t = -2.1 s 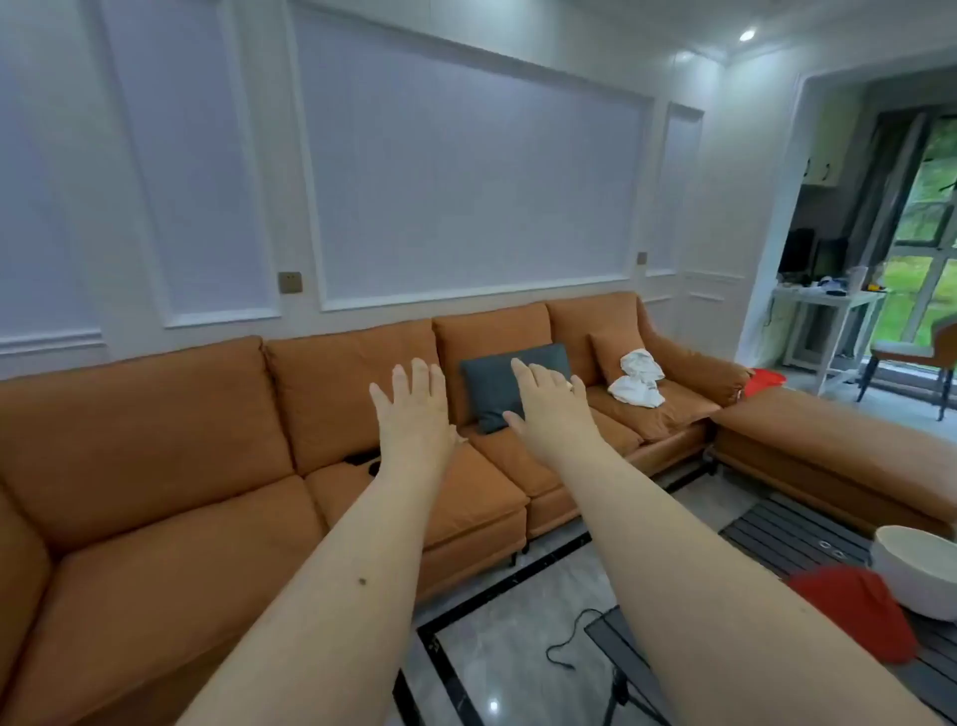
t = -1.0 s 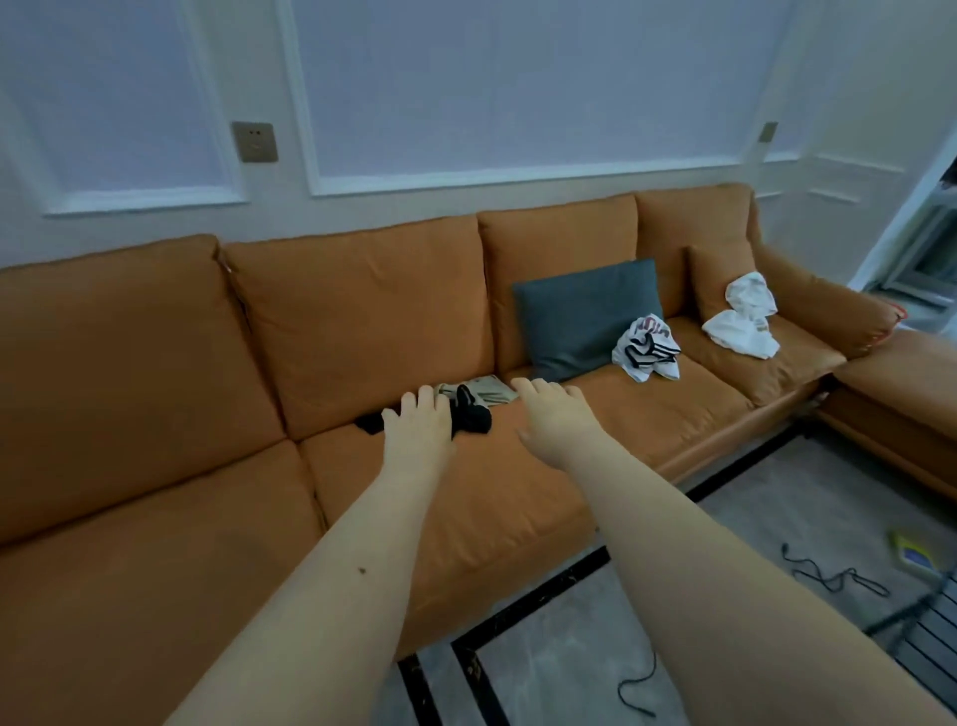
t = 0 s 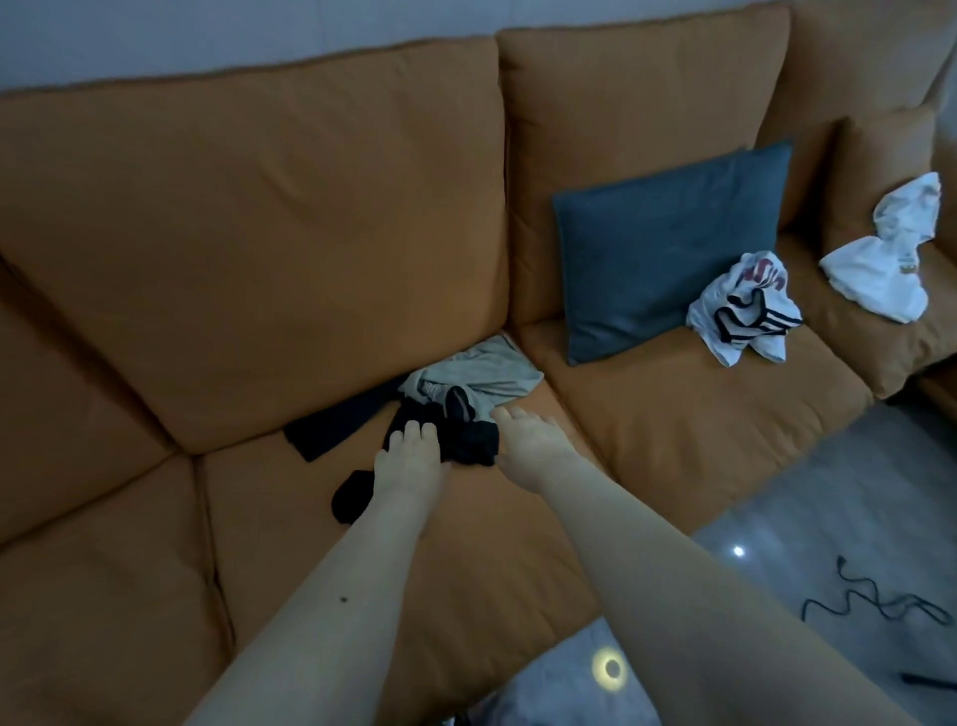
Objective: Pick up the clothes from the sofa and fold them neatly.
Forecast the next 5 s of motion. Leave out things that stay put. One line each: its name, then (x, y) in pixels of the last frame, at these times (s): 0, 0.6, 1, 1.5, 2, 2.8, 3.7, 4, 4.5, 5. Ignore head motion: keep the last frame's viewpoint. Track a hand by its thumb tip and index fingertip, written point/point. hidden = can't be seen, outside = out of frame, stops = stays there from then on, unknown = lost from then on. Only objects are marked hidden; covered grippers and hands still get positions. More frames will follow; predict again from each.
olive shirt with black sleeves: (446, 403) (446, 403) (439, 406) (490, 392) (650, 411) outside (912, 295) (859, 287) (816, 318) (826, 320)
left hand: (444, 455)/(425, 421) (435, 436)/(414, 395) (431, 443)/(431, 427) (480, 406)/(489, 403) (626, 399)/(604, 358) outside (896, 234)/(905, 246) (847, 239)/(830, 248) (787, 275)/(751, 263) (802, 262)/(789, 278)
right hand: (498, 450)/(492, 409) (464, 425)/(461, 375) (474, 427)/(461, 413) (536, 404)/(525, 401) (713, 376)/(701, 347) outside outside (907, 266)/(901, 269) (850, 291)/(849, 294) (862, 289)/(863, 295)

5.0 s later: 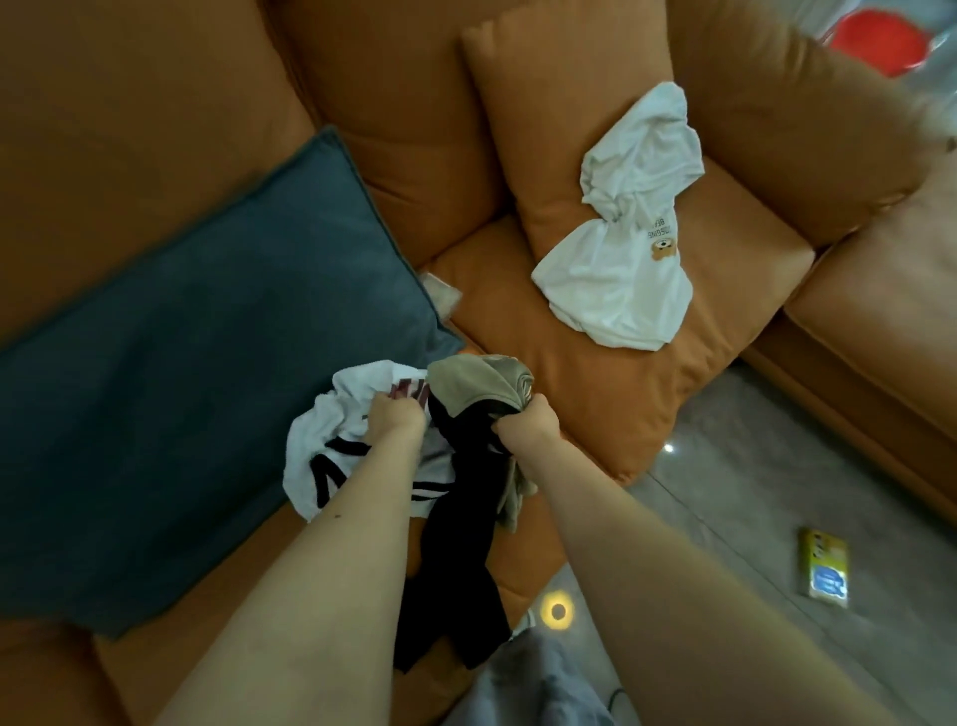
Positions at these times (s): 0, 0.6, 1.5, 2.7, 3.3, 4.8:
olive shirt with black sleeves: (476, 457) (711, 297) (722, 164) outside outside outside
white shirt with red letters and black stripes: (363, 439) (592, 286) (657, 212) outside outside hidden
white shirt with bear print: (628, 232) (628, 232) (628, 232) outside outside hidden
left hand: (399, 385)/(404, 400) (672, 204)/(654, 243) (668, 128)/(623, 103) outside outside outside
right hand: (495, 420)/(515, 409) (754, 274)/(760, 268) (745, 138)/(749, 142) outside outside outside

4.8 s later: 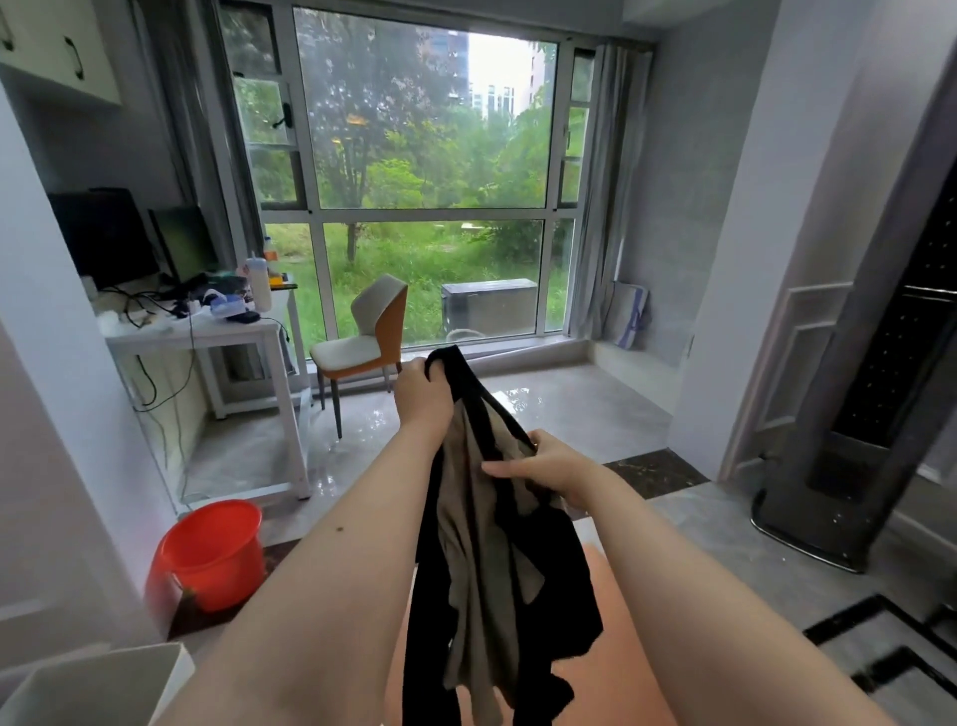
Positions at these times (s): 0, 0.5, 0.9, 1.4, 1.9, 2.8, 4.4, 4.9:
olive shirt with black sleeves: (490, 539) (461, 523) (460, 551) (448, 574) (457, 577) (473, 573) (534, 518) (575, 566)
left hand: (430, 358)/(441, 380) (394, 358)/(406, 371) (371, 415)/(375, 426) (357, 424)/(365, 439) (449, 441)/(459, 450) (449, 521)/(439, 525) (453, 570)/(435, 561) (412, 584)/(405, 575)
right hand: (483, 470)/(508, 455) (558, 523)/(552, 518) (523, 470)/(513, 479) (519, 478)/(531, 487) (470, 450)/(464, 460) (503, 422)/(497, 423) (636, 340)/(621, 346) (672, 427)/(659, 437)

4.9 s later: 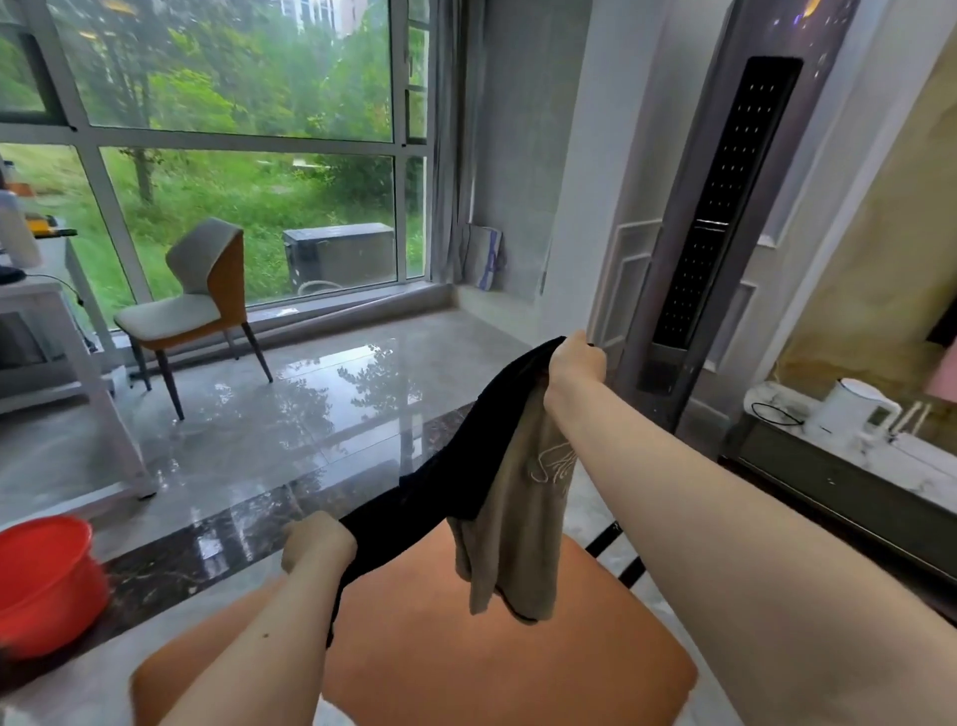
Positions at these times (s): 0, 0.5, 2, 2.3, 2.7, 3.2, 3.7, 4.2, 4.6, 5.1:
olive shirt with black sleeves: (501, 479) (484, 482) (460, 617) (462, 615) (471, 598) (470, 617) (481, 637) (486, 655) (459, 611) (457, 615)
left hand: (334, 541)/(321, 536) (361, 493)/(350, 496) (370, 664)/(368, 687) (396, 645)/(383, 659) (443, 583)/(437, 564) (453, 671)/(417, 690) (460, 698)/(451, 712) (450, 699)/(450, 711) (405, 628)/(410, 644) (429, 653)/(424, 665)
right hand: (577, 337)/(563, 349) (506, 385)/(506, 397) (437, 663)/(423, 638) (444, 664)/(428, 652) (470, 655)/(468, 640) (525, 645)/(540, 620) (540, 670)/(549, 670) (548, 656)/(554, 662) (495, 560)/(494, 566) (468, 607)/(459, 605)

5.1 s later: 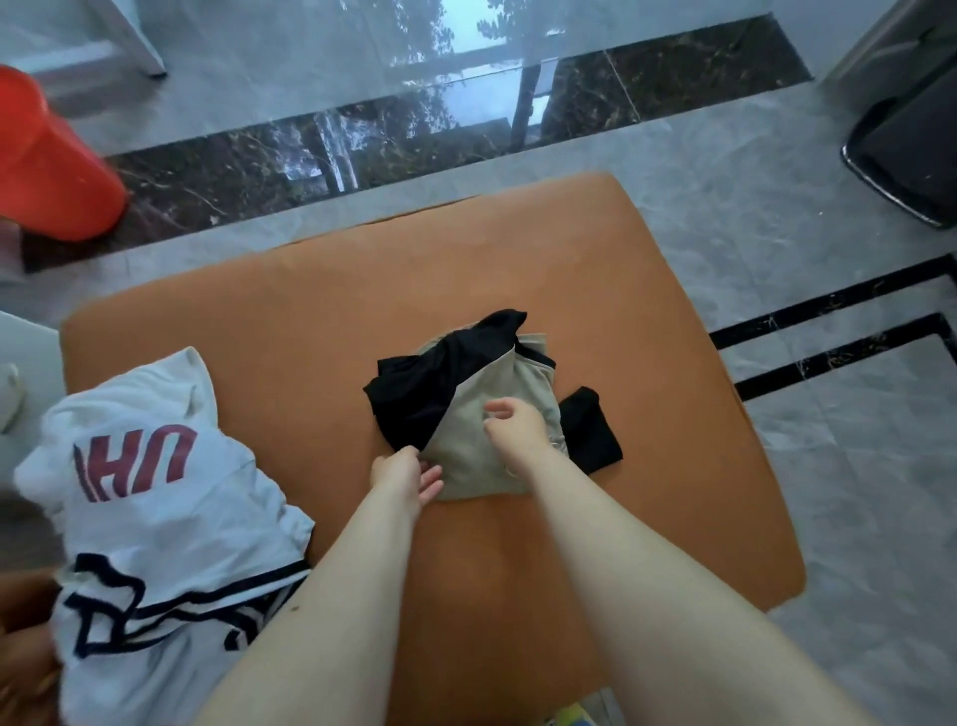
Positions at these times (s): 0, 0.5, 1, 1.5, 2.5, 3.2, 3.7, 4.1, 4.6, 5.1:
white shirt with red letters and black stripes: (172, 531) (172, 531) (178, 535) (127, 551) hidden hidden hidden hidden hidden hidden
left hand: (415, 455)/(411, 454) (144, 534)/(154, 523) (103, 618)/(112, 586) (67, 595)/(105, 579) unknown
right hand: (492, 420)/(483, 405) (302, 504)/(299, 490) (194, 606)/(177, 569) (93, 578)/(94, 568) unknown

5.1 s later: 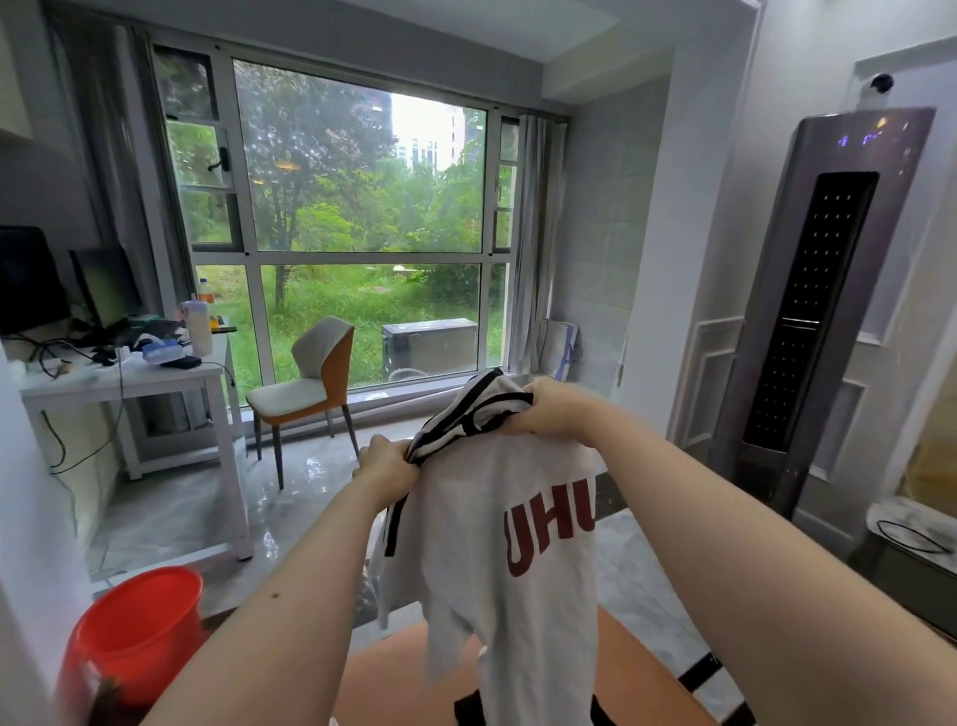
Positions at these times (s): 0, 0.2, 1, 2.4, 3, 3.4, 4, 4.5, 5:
white shirt with red letters and black stripes: (501, 539) (517, 539) (569, 531) (551, 711) (527, 709) (527, 720) (532, 698) (538, 646) (549, 707)
left hand: (402, 468)/(418, 464) (421, 469)/(435, 456) (518, 470)/(521, 455) (510, 701)/(513, 697) outside outside/(496, 725) (506, 718)/outside (502, 641)/(503, 651) (515, 716)/outside
right hand: (498, 420)/(513, 427) (509, 422)/(514, 417) (575, 430)/(579, 433) (575, 683)/(578, 674) outside outside outside (574, 675)/(568, 660) outside/(579, 725)

